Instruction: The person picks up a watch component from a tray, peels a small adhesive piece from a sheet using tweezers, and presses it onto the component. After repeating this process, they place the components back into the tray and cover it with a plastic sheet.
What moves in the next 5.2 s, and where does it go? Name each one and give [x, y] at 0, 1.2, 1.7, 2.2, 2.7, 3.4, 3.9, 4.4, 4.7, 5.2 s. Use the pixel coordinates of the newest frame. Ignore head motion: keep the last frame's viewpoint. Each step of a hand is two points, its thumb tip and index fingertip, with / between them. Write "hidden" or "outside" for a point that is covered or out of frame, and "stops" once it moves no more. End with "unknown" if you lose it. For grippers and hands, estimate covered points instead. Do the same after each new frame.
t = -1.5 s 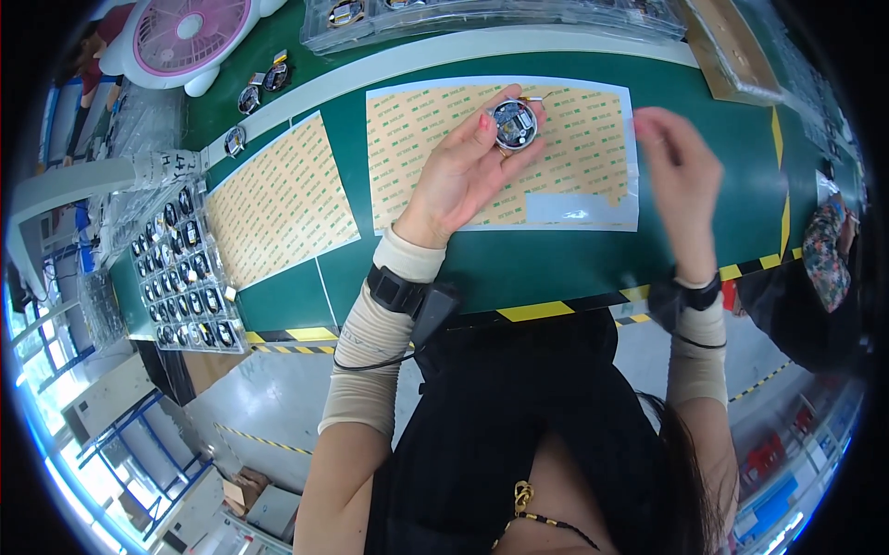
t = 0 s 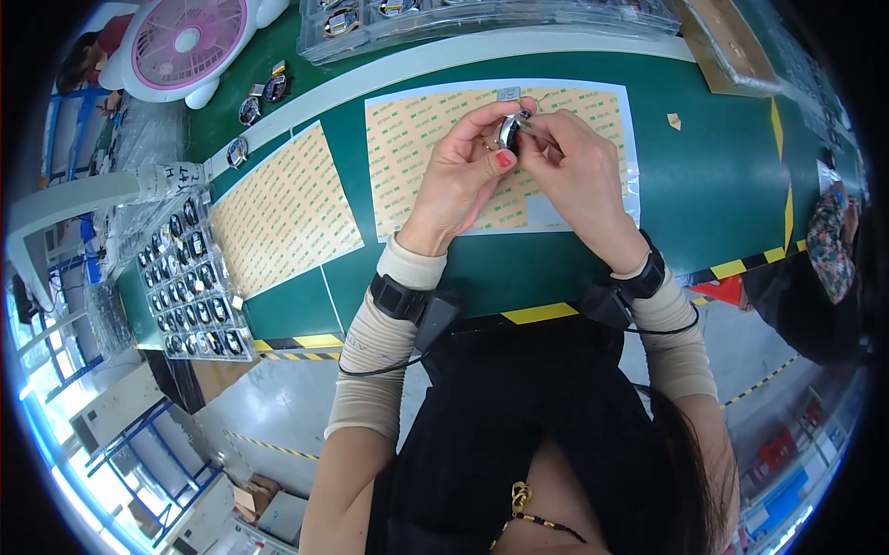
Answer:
metal tweezers: [539, 136] [560, 129] [563, 124] [602, 130] [627, 145] [637, 144] [723, 146] [692, 116] [682, 124] [681, 110]
small yellow tape piece: hidden hidden hidden [553, 115] [573, 118] [589, 120] [695, 120] [667, 121] hidden hidden
left hand: [515, 155]/[514, 102] [505, 141]/[510, 94] [502, 138]/[515, 103] [492, 124]/[520, 107] [493, 149]/[515, 112] [495, 148]/[519, 117] [486, 149]/[504, 116] [488, 150]/[504, 116] [484, 151]/[502, 115] [485, 139]/[500, 107]
right hand: [528, 141]/[534, 132] [528, 140]/[527, 138] [526, 136]/[525, 140] [566, 117]/[561, 125] [598, 123]/[585, 129] [612, 124]/[600, 126] [701, 120]/[696, 131] [676, 119]/[683, 121] stops

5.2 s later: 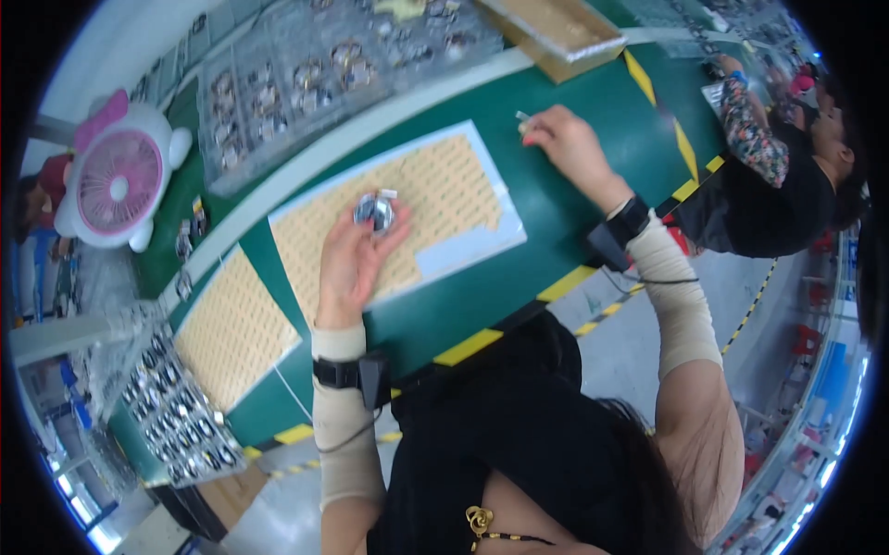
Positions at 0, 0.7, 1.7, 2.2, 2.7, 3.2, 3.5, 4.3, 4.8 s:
round watch component: [374, 212] [366, 221] [374, 210] [368, 239] [433, 370] [450, 284] [444, 289] [445, 283] [387, 216]
metal tweezers: [528, 121] [508, 145] [687, 13] hidden [543, 264] [554, 197] [523, 212] [510, 186] [455, 165]
yellow translucent film sheet: hidden hidden hidden hidden [430, 227] [367, 250] stops
left hand: [364, 227]/[370, 195] [362, 234]/[366, 200] [370, 221]/[377, 195] [366, 237]/[371, 214] [426, 363]/[449, 353] [443, 291]/[446, 276] [440, 292]/[435, 280] [437, 286]/[431, 276] [372, 214]/[398, 192]
right hand: [527, 137]/[531, 133] [517, 153]/[518, 145] unknown

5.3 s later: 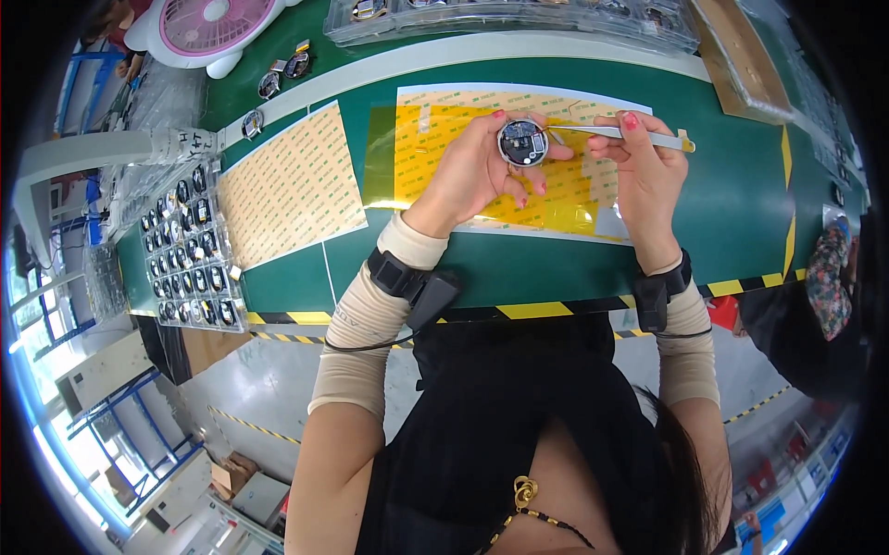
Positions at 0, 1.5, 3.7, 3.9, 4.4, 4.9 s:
round watch component: [522, 143] [514, 164] [525, 145] stops
metal tweezers: [622, 133] [619, 132] [605, 146] [599, 150] [600, 157] [693, 156]
left hand: [499, 115]/[545, 125] [522, 132]/[536, 139] [506, 132]/[541, 117] [507, 132]/[540, 120] [516, 145]/[542, 122] [515, 147]/[535, 121]
right hand: [634, 118]/[617, 115] [625, 119]/[607, 113] [611, 132]/[596, 120] [599, 135]/[585, 123] [587, 146]/[575, 133] [684, 131]/[658, 111]

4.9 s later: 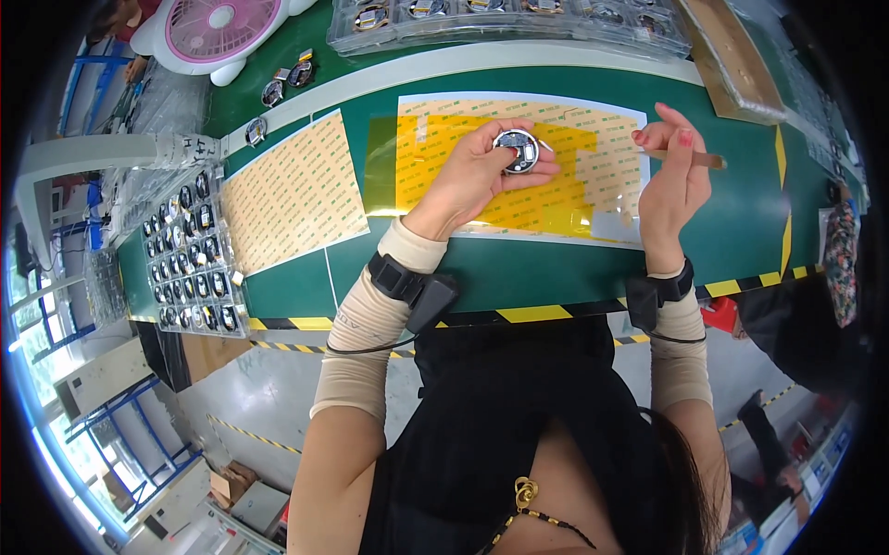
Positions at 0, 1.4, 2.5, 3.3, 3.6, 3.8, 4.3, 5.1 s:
round watch component: [515, 151] [601, 246] [529, 140] [530, 131] [531, 133] [534, 139] [542, 136] [533, 139]
metal tweezers: [683, 157] [687, 227] [612, 150] [606, 155] [605, 153] [613, 143] [778, 111] [591, 135]
yellow translucent film sheet: [483, 175] [502, 169] [481, 177] stops
left hand: [511, 155]/[531, 128] [592, 240]/[618, 214] [526, 140]/[544, 123] [511, 115]/[543, 107] [513, 118]/[544, 110] [516, 123]/[547, 117] [524, 125]/[554, 114] [527, 128]/[530, 119]
right hand: [674, 133]/[648, 114] [694, 214]/[677, 209] [605, 140]/[601, 126] [590, 155]/[582, 144] [596, 151]/[584, 139] [607, 135]/[591, 129] [766, 86]/[759, 74] [573, 139]/[562, 106]

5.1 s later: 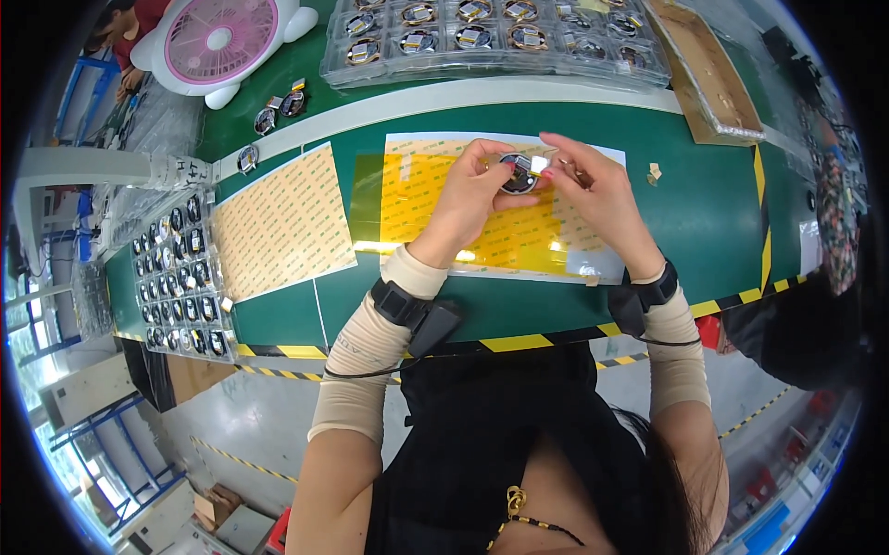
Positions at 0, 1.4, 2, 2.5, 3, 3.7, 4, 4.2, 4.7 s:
round watch component: [517, 173] [510, 167] [526, 167] [538, 169] [543, 170] outside outside stops
metal tweezers: [572, 169] [538, 215] [559, 164] [568, 157] [563, 178] [556, 205] [556, 215] hidden hidden
left hand: [511, 162]/[514, 154] [509, 159]/[513, 145] [525, 172]/[532, 142] [522, 169]/[545, 145] [528, 179]/[548, 151] outside outside outside [483, 228]/[494, 179]
right hand: [554, 173]/[545, 141] [543, 184]/[530, 169] [540, 170]/[538, 146] [538, 177]/[544, 162] [543, 179]/[550, 164] [553, 198]/[553, 189] [557, 207]/[552, 200] [561, 205]/[556, 197] [584, 257]/[576, 225]

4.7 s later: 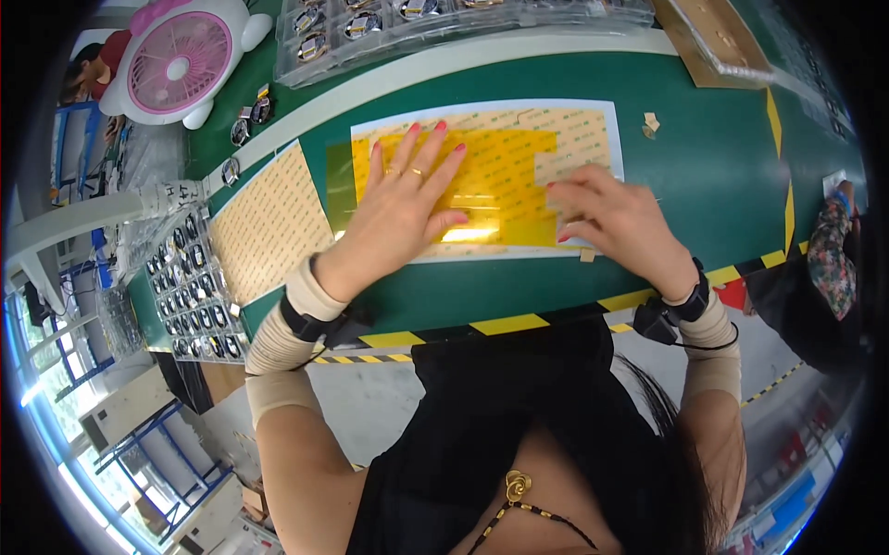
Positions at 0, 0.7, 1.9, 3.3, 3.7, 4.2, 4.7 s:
metal tweezers: hidden hidden hidden [749, 66] [668, 131] [735, 40] [738, 36]
yellow translucent film sheet: [451, 187] [470, 134] hidden hidden hidden hidden hidden
left hand: [460, 207]/[464, 153] [463, 241]/[452, 183] [446, 239]/[437, 185] [453, 243]/[450, 191] [447, 246]/[452, 191] [462, 194]/[458, 173] [450, 185]/[453, 171]
right hand: [576, 227]/[562, 192] [614, 104]/[613, 88] unknown

